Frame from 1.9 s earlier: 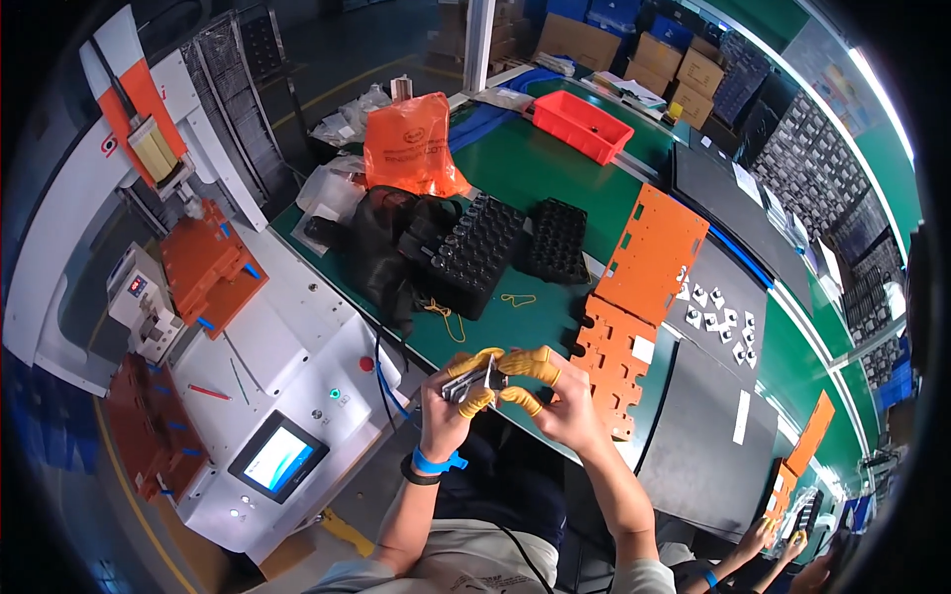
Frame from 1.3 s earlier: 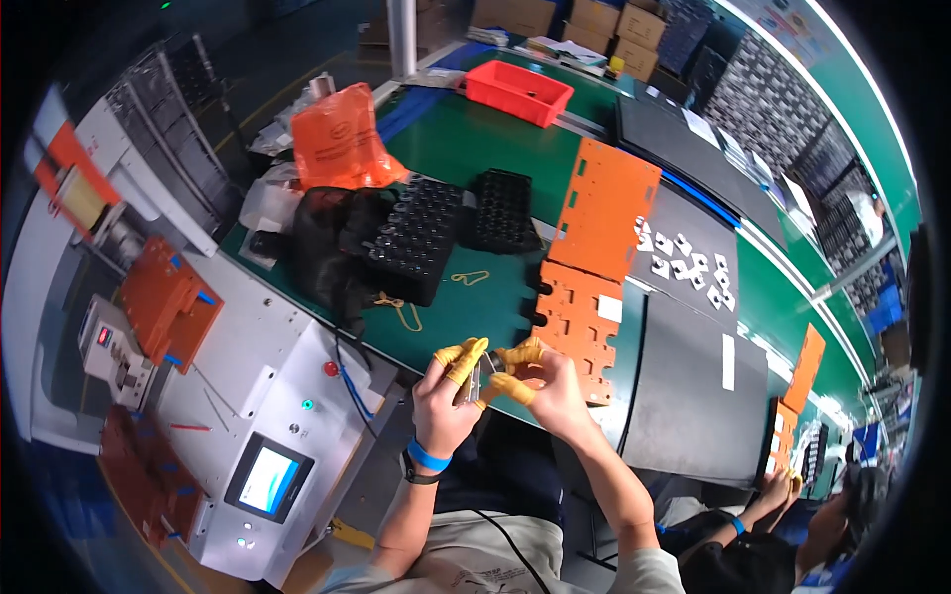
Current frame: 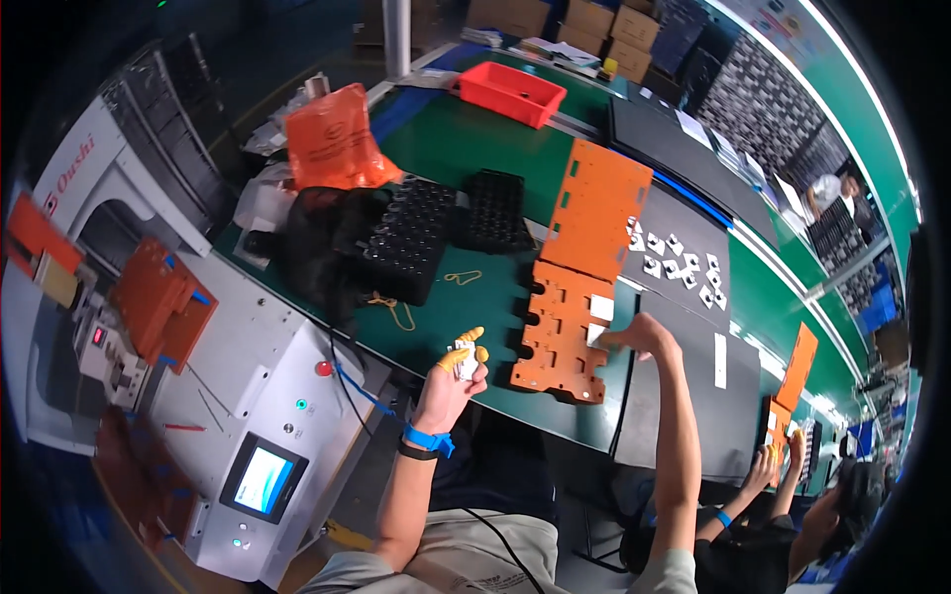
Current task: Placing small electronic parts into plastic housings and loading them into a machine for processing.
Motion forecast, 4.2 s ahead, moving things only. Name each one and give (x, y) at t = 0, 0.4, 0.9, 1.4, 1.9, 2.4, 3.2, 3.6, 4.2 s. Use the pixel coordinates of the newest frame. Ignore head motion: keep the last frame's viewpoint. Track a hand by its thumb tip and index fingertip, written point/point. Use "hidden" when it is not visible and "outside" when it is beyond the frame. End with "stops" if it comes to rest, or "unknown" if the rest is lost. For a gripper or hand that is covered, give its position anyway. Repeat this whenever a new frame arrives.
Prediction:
stack of metal plates: (465, 359) (419, 356) (401, 358) (421, 362) (443, 369) (464, 387) (491, 389) (507, 387) (518, 396)
square metal plate: hidden hidden hidden hidden (468, 356) (492, 381) (518, 394) (531, 392) (543, 387)
small black round part: hidden hidden hidden (402, 266) (494, 364) (501, 381) (527, 392) (540, 392) (553, 386)
left hand: (461, 343)/(482, 331) (403, 340)/(428, 328) (395, 346)/(413, 331) (432, 368)/(438, 346) (465, 374)/(471, 331) (510, 403)/(498, 350) (531, 421)/(527, 367) (540, 420)/(541, 369) (550, 408)/(548, 362)
right hand: (605, 335)/(620, 341) (460, 242)/(467, 232) (369, 264)/(399, 256) (393, 270)/(412, 263) (497, 377)/(499, 354) (507, 398)/(510, 374) (539, 409)/(542, 390) (550, 410)/(562, 403) (559, 403)/(559, 385)

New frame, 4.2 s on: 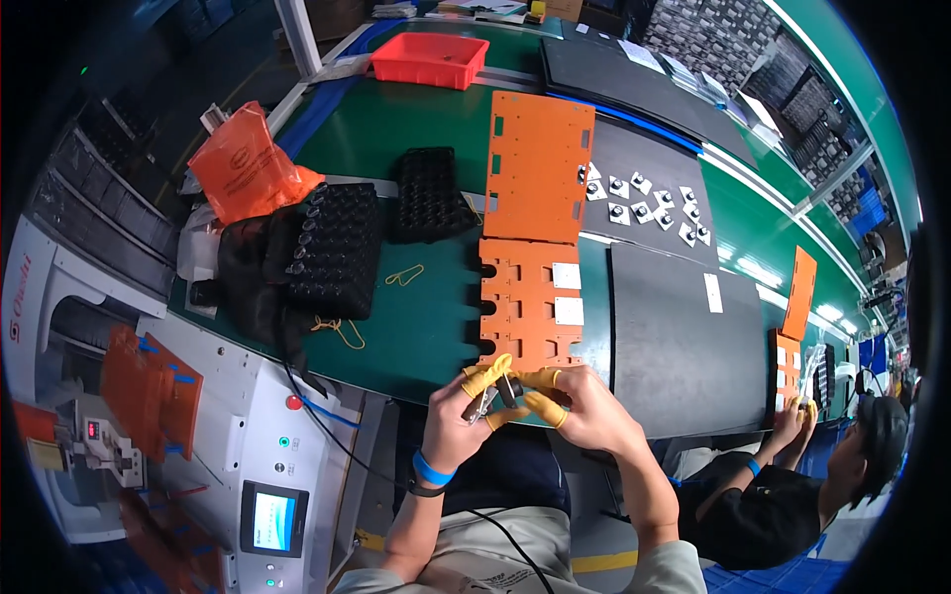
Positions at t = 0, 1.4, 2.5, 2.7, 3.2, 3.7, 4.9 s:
stack of metal plates: (480, 404) (407, 365) (415, 377) (443, 394) (470, 410) (473, 418) hidden
square metal plate: (508, 388) (565, 348) stops
square metal plate: hidden hidden hidden (460, 399) (509, 409) (513, 424) (502, 424)
small black round part: hidden hidden (465, 349) (506, 378) (518, 387) (521, 398) (513, 400)
left hand: (520, 409)/(506, 361) (388, 347)/(415, 328) (439, 386)/(438, 343) (485, 407)/(480, 351) (526, 429)/(503, 366) (520, 441)/(501, 372) (468, 390)/(511, 388)
right hand: (527, 405)/(525, 382) (538, 313)/(567, 320) (461, 356)/(469, 339) (508, 387)/(510, 373) (527, 394)/(523, 371) (527, 408)/(525, 379) (519, 430)/(519, 390)

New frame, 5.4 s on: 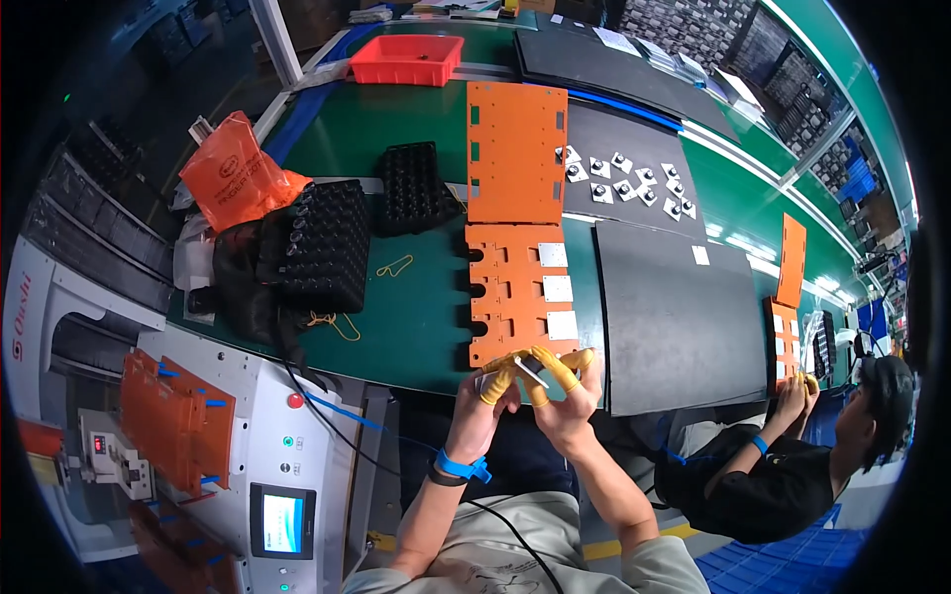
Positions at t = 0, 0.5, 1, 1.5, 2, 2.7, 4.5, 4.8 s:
stack of metal plates: hidden hidden hidden hidden (401, 349) (407, 348) (433, 401) (440, 394)
square metal plate: (530, 371) (501, 347) (477, 257) stops
small black round part: hidden hidden hidden hidden hidden (363, 284) (471, 357) (474, 350)
left hand: (504, 369)/(518, 373) (481, 338)/(481, 334) (472, 250)/(456, 260) (466, 255)/(454, 258) (378, 335)/(398, 321) (389, 344)/(406, 322) (488, 382)/(450, 347) (493, 376)/(454, 342)
right hand: (532, 373)/(540, 350) (501, 377)/(508, 339) (547, 374)/(561, 336) (505, 363)/(510, 325) (307, 258)/(322, 241) (361, 298)/(374, 277) (478, 368)/(485, 352) (479, 360)/(485, 346)

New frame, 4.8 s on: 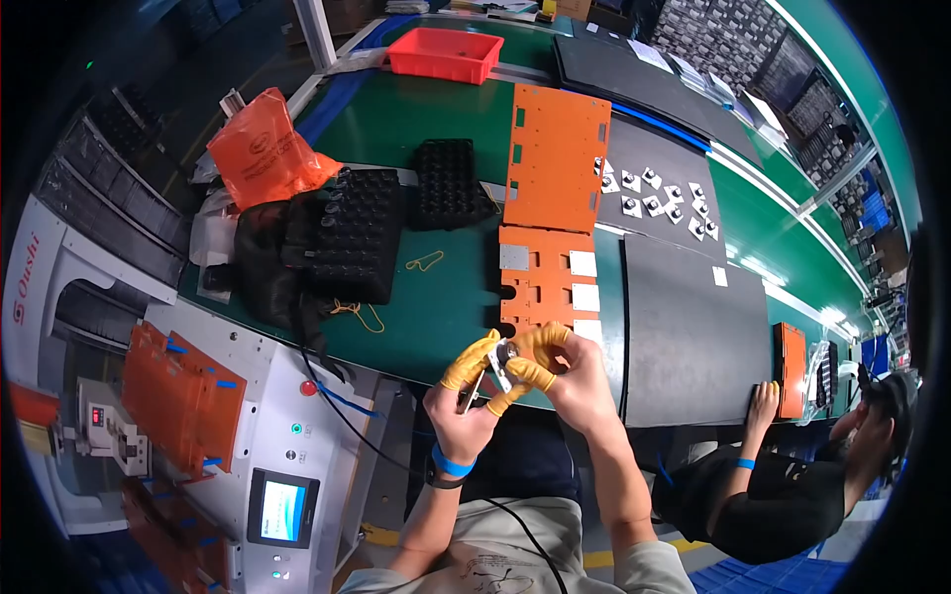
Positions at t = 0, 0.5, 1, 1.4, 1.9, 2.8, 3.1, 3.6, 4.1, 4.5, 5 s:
stack of metal plates: (470, 394) (477, 369) hidden hidden hidden hidden hidden hidden hidden hidden hidden
square metal plate: (498, 370) (506, 354) (514, 337) (496, 294) (512, 294) stops
square metal plate: hidden hidden hidden hidden hidden (392, 361) (385, 361) (404, 379) (425, 395) (430, 388) (442, 388)
small black round part: hidden hidden hidden hidden hidden (338, 243) (403, 347) (417, 373) (441, 389) (441, 388) (454, 386)
left hand: (523, 380)/(489, 342) (520, 361)/(501, 329) (508, 343)/(502, 337) (485, 295)/(471, 298) (506, 292)/(487, 295) (380, 352)/(392, 323) (364, 382)/(387, 327) (404, 393)/(401, 343) (405, 405)/(428, 358) (402, 380)/(440, 361) (414, 371)/(450, 364)
right hand: (511, 363)/(517, 349) (518, 368)/(524, 338) (522, 347)/(521, 339) (554, 337)/(549, 325) (526, 341)/(524, 325) (335, 253)/(342, 232) (405, 364)/(405, 333) (427, 391)/(421, 352) (451, 404)/(438, 371) (473, 402)/(449, 384) (489, 405)/(466, 384)

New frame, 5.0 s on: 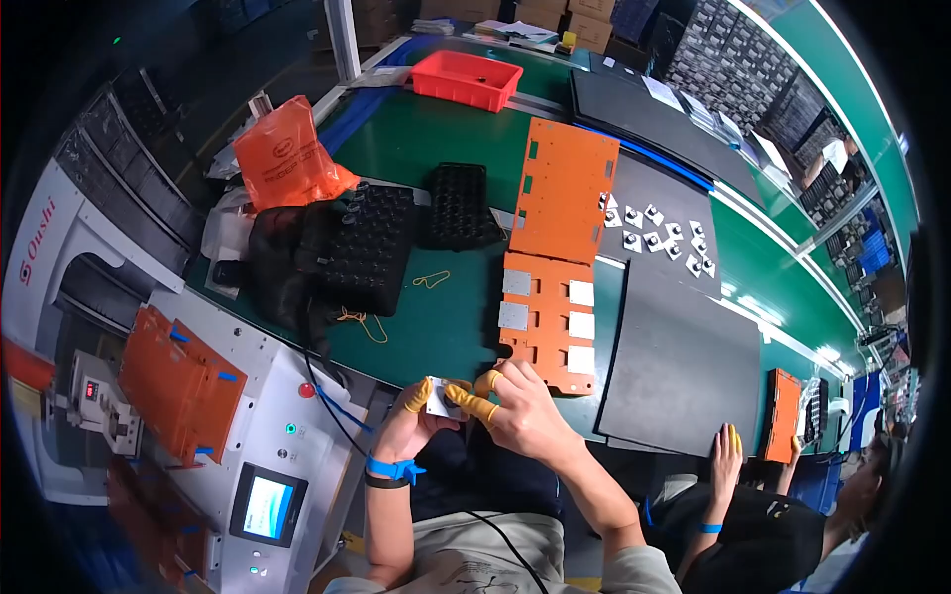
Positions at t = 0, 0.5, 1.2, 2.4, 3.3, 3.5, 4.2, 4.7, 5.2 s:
orange hinged fixture: (554, 254) (554, 254) (554, 254) (554, 254) (553, 320) (554, 322) (534, 318) (478, 262) (336, 274)
square metal plate: (443, 396) (470, 397) (512, 378) (513, 349) hidden hidden hidden hidden hidden
small black round part: (455, 395) (480, 398) hidden hidden hidden hidden hidden hidden hidden
left hand: (418, 379)/(452, 376) (459, 388)/(477, 378) (481, 385)/(490, 366) (504, 344)/(485, 351) (515, 390)/(487, 369) (519, 387)/(493, 364) (523, 361)/(500, 358) (208, 398)/(234, 395) (185, 394)/(213, 385)
right hand: (487, 416)/(466, 394) (490, 410)/(487, 383) (499, 389)/(509, 364) (580, 415)/(586, 398) (574, 360)/(582, 331) (563, 380)/(583, 339) (587, 350)/(570, 334) (584, 337)/(557, 308) (483, 328)/(455, 283)

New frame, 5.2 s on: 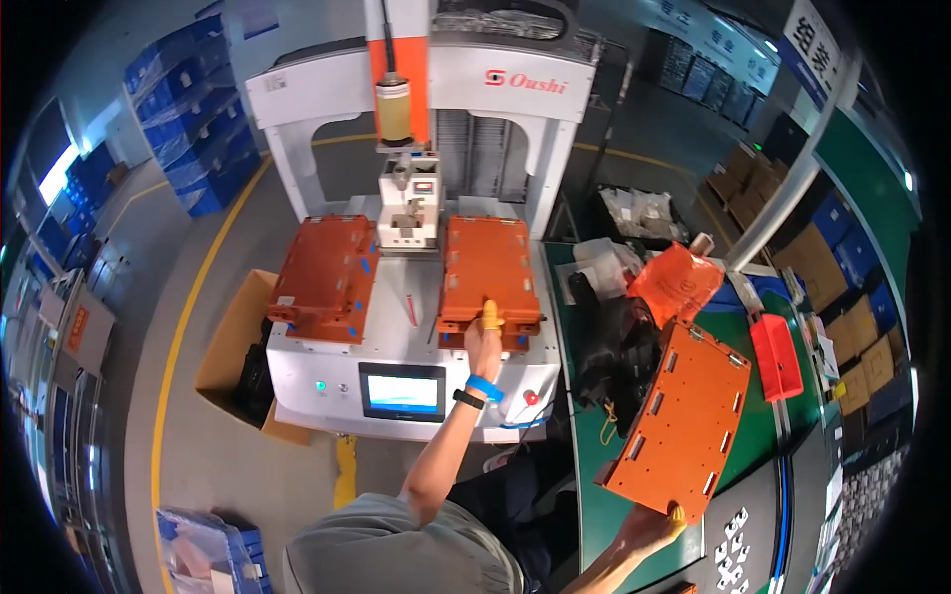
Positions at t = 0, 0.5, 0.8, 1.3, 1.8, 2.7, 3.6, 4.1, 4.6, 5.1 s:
orange hinged fixture: (681, 422) (626, 355) (520, 293) (495, 269) (491, 271) (503, 271) (478, 256) stops
orange hinged fixture: (489, 270) (442, 297) (349, 374) (350, 395) (372, 399) (374, 391) (490, 394) outside outside outside
left hand: (491, 302)/(502, 320) (399, 326)/(412, 318) (320, 439)/(325, 408) (317, 463)/(318, 433) (333, 461)/(337, 433) (331, 451)/(334, 422) (410, 440)/(437, 409) (638, 589)/(649, 591) outside outside
right hand: (679, 509)/(689, 479) (650, 428)/(653, 395) (558, 334)/(556, 315) (522, 298)/(521, 281) (514, 296)/(510, 281) (508, 321)/(500, 324) (502, 414)/(508, 404) outside outside outside

